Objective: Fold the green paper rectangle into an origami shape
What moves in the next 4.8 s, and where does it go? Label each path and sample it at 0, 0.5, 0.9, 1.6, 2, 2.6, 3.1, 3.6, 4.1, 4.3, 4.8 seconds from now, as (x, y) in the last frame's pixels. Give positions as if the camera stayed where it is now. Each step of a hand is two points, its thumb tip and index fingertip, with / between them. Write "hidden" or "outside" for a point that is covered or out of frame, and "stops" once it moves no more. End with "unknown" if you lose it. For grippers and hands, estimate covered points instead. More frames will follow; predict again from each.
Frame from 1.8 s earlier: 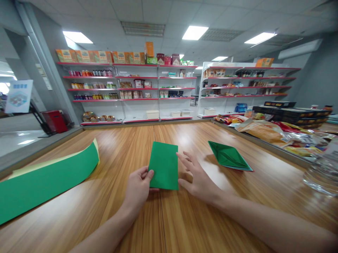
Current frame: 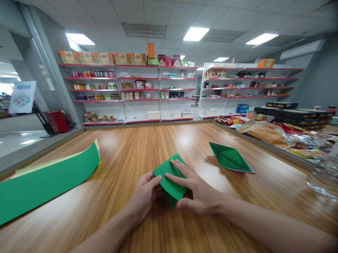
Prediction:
small folded green paper: (172, 179) (171, 182) (172, 182) (177, 191) (179, 183) (176, 184) (175, 186) (176, 179) (177, 181) stops
left hand: (165, 174)/(170, 170) (160, 168)/(166, 177) (166, 175)/(170, 177) (171, 185)/(177, 185) (172, 180)/(174, 175) (173, 185)/(171, 186) (172, 187)/(168, 187) (165, 175)/(159, 172) (167, 178)/(160, 179) (170, 181)/(164, 167) (167, 180)/(167, 166)
right hand: (177, 208)/(167, 175) (176, 213)/(166, 180) (177, 191)/(166, 187) (181, 180)/(171, 191) (185, 168)/(176, 180) (181, 181)/(177, 182) (180, 184)/(179, 180) (182, 172)/(181, 176) (182, 173)/(184, 178) (181, 175)/(185, 181) (181, 174)/(182, 179)

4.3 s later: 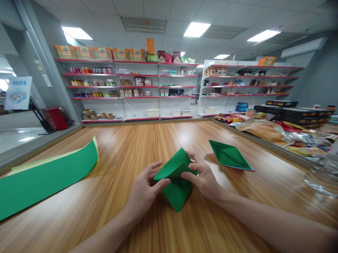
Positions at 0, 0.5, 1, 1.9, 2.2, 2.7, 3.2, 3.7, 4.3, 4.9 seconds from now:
left hand: (170, 178)/(164, 165) (167, 177)/(167, 164) (164, 173)/(156, 180) (165, 174)/(155, 181) (168, 172)/(166, 167) (169, 173)/(172, 168) (169, 173)/(172, 164) (171, 175)/(174, 165) (164, 171)/(174, 166) (169, 175)/(174, 164)
right hand: (181, 173)/(185, 179) (181, 172)/(182, 176) (182, 168)/(182, 172) (182, 168)/(183, 174) (183, 168)/(182, 171) (184, 169)/(184, 179) (185, 169)/(180, 176) (185, 167)/(186, 181) (185, 166)/(184, 178) (185, 165)/(184, 178)

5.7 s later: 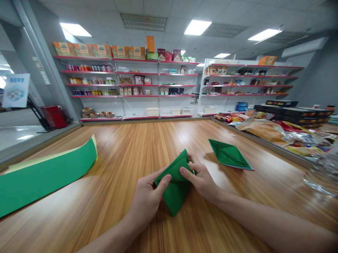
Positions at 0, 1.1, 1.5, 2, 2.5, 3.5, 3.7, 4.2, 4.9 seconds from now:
small folded green paper: (175, 182) (176, 175) (173, 176) (178, 176) (173, 181) (174, 174) (173, 173) (174, 172) (177, 174)
left hand: (172, 175)/(174, 165) (167, 171)/(173, 172) (166, 170)/(168, 166) (167, 173)/(162, 182) (162, 166)/(160, 169) (159, 165)/(162, 162) (156, 163)/(163, 161) (159, 164)/(164, 159) (163, 168)/(169, 160)
right hand: (181, 168)/(179, 177) (183, 164)/(181, 176) (180, 169)/(179, 178) (175, 185)/(166, 175) (176, 184)/(165, 174) (175, 196)/(161, 181) (176, 193)/(162, 180) (177, 188)/(165, 178) (185, 164)/(179, 167)

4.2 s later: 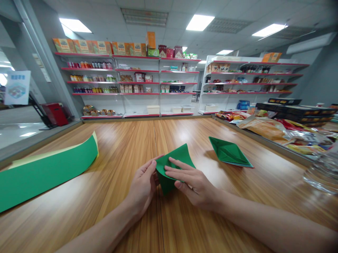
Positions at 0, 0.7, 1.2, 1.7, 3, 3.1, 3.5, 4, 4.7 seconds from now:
small folded green paper: (174, 168) (177, 170) (178, 173) (178, 174) stops
left hand: (159, 161)/(164, 156) (163, 164)/(169, 157) (170, 168)/(173, 161) (169, 168)/(172, 160) (167, 168)/(177, 168) (165, 167)/(176, 170) (168, 166)/(173, 175) (169, 167)/(176, 172) (161, 164)/(167, 185)
right hand: (177, 184)/(165, 174) (185, 161)/(179, 163) (186, 161)/(188, 173) (185, 161)/(185, 171) (184, 162)/(188, 174) stops

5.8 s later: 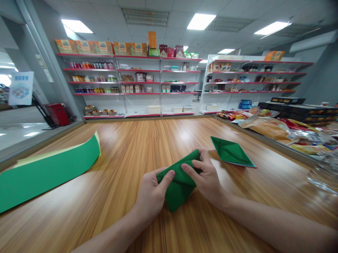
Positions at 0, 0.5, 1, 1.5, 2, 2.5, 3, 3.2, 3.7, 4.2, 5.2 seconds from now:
small folded green paper: (180, 180) (180, 178) (180, 178) (181, 178) (181, 180) (182, 184) (183, 184) (182, 185) (187, 207) (190, 204) (189, 217)
left hand: (177, 172)/(182, 171) (169, 166)/(180, 179) (166, 165)/(178, 179) (174, 169)/(182, 180) (171, 170)/(179, 190) (177, 174)/(181, 187) (179, 176)/(184, 182) (180, 179)/(182, 190) (185, 187)/(187, 200) (182, 184)/(179, 202) (181, 174)/(177, 197)
right hand: (184, 164)/(189, 176) (185, 162)/(191, 175) (186, 161)/(193, 175) (187, 160)/(192, 173) (186, 161)/(193, 175) (186, 162)/(193, 176) (185, 163)/(195, 178) (184, 163)/(195, 179) (178, 186)/(188, 195) (182, 176)/(188, 189) (177, 200)/(185, 208)

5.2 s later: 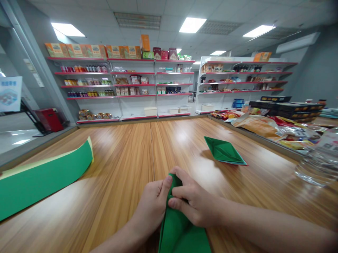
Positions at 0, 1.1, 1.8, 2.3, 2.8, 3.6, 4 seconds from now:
small folded green paper: (181, 219) (174, 187) (172, 191) (172, 192) stops
left hand: (173, 176)/(169, 199) (168, 174)/(172, 176) (167, 175)/(170, 183) (160, 172)/(157, 195) (168, 179)/(170, 189) (170, 181)/(174, 178) (170, 179)/(174, 176)
right hand: (169, 203)/(178, 210) (181, 169)/(186, 181) (180, 172)/(185, 183) (179, 173)/(186, 182) (181, 174)/(188, 184) stops

